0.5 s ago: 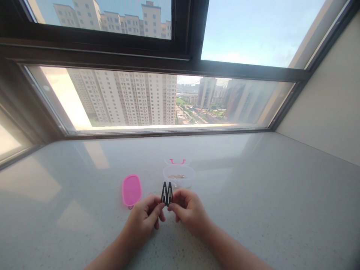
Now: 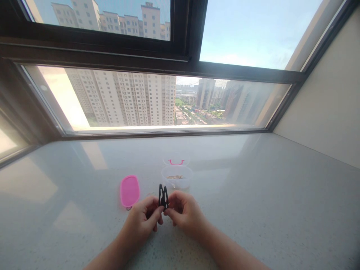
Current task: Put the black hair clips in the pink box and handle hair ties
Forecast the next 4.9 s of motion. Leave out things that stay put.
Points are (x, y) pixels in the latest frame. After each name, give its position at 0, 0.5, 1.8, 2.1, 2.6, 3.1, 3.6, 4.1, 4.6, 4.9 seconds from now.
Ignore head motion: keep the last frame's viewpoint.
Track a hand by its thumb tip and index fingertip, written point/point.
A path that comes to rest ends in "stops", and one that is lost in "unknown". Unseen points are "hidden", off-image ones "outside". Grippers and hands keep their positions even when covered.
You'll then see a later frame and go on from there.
left hand: (165, 207)/(166, 211) (165, 208)/(166, 213) (162, 205)/(160, 208) (162, 203)/(163, 207) (162, 203)/(160, 210) (160, 201)/(159, 211) (163, 205)/(163, 212) (162, 204)/(160, 212) (164, 207)/(161, 213) (165, 208)/(163, 213)
right hand: (164, 214)/(166, 207) (165, 207)/(165, 208) (170, 204)/(172, 188) (170, 205)/(172, 188) (170, 205)/(173, 187) (169, 204)/(172, 186) (169, 203)/(172, 183) stops

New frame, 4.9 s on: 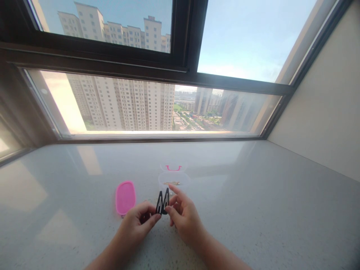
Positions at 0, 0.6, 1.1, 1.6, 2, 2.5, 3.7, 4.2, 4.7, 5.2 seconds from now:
left hand: (161, 215)/(158, 221) (160, 212)/(159, 207) (156, 210)/(156, 189) (155, 209)/(156, 188) (156, 210)/(155, 190) (159, 214)/(155, 192) stops
right hand: (166, 207)/(169, 186) (165, 213)/(167, 190) (166, 215)/(166, 188) (166, 216)/(166, 189) (165, 219)/(166, 190) (165, 221)/(166, 190) (165, 219)/(167, 191) stops

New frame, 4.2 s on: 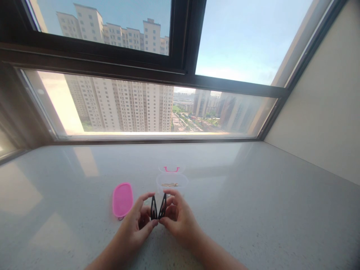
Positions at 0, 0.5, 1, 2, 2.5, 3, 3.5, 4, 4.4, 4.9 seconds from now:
black snap hair clip: (163, 207) (162, 206) (162, 206) (160, 209) (159, 210) (158, 211) (158, 211) (158, 211) (157, 210) (155, 208)
right hand: (163, 223)/(164, 194) (163, 222)/(163, 195) (163, 221)/(163, 193) (160, 223)/(159, 196) (159, 224)/(158, 194) (159, 218)/(157, 195) (159, 219)/(157, 194) (160, 221)/(157, 194) (159, 220)/(160, 200) (159, 219)/(161, 222)

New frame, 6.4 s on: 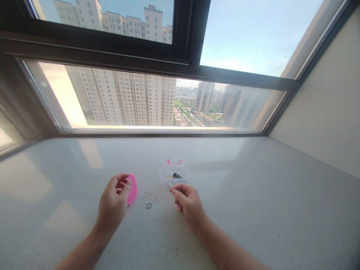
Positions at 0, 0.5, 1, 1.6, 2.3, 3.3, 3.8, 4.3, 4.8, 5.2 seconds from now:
pink oval tray: (130, 190) (127, 187) (139, 172) (163, 189) (176, 168) (171, 172) (168, 179) (168, 180) stops
left hand: (130, 180)/(128, 177) (134, 190)/(126, 175) (137, 182)/(132, 171) (153, 202)/(156, 202) (158, 206)/(158, 186) (156, 212)/(164, 200) (156, 213)/(166, 211) (141, 188)/(144, 186) (142, 204)/(141, 206) (141, 199)/(140, 202)
right hand: (173, 190)/(171, 193) (171, 193)/(170, 197) (170, 196)/(169, 187) (167, 201)/(161, 201) (180, 175)/(174, 178) (172, 183)/(165, 180) (171, 192)/(164, 189) (170, 196)/(165, 186) (162, 212)/(163, 214) (162, 211)/(161, 212)

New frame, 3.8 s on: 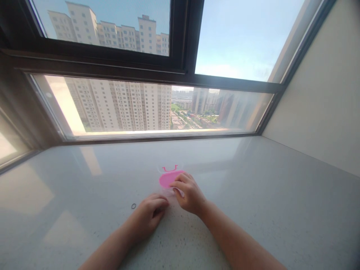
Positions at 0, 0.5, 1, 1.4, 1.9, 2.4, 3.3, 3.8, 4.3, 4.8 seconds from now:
small pale hair tie: hidden hidden (149, 202) (149, 199) (162, 198) (164, 200) (166, 204) (168, 206) (168, 207) (166, 203)
small pale hair tie: hidden hidden hidden (164, 204) (171, 200) (169, 205) (171, 206) (171, 207) (171, 208) (171, 210)
left hand: (163, 210)/(172, 208) (147, 189)/(150, 187) (149, 204)/(148, 205) (148, 199)/(147, 202) (161, 199)/(162, 198) (164, 201)/(164, 204) (165, 206)/(163, 207) (167, 206)/(169, 207) (168, 209)/(166, 212) (167, 205)/(165, 207)
right hand: (176, 190)/(169, 188) (175, 194)/(170, 185) (168, 210)/(169, 211) (168, 209)/(167, 210) (173, 204)/(172, 202) (170, 208)/(169, 208) (171, 210)/(171, 211) (172, 209)/(171, 210) (173, 210)/(173, 212) (171, 212)/(173, 215)

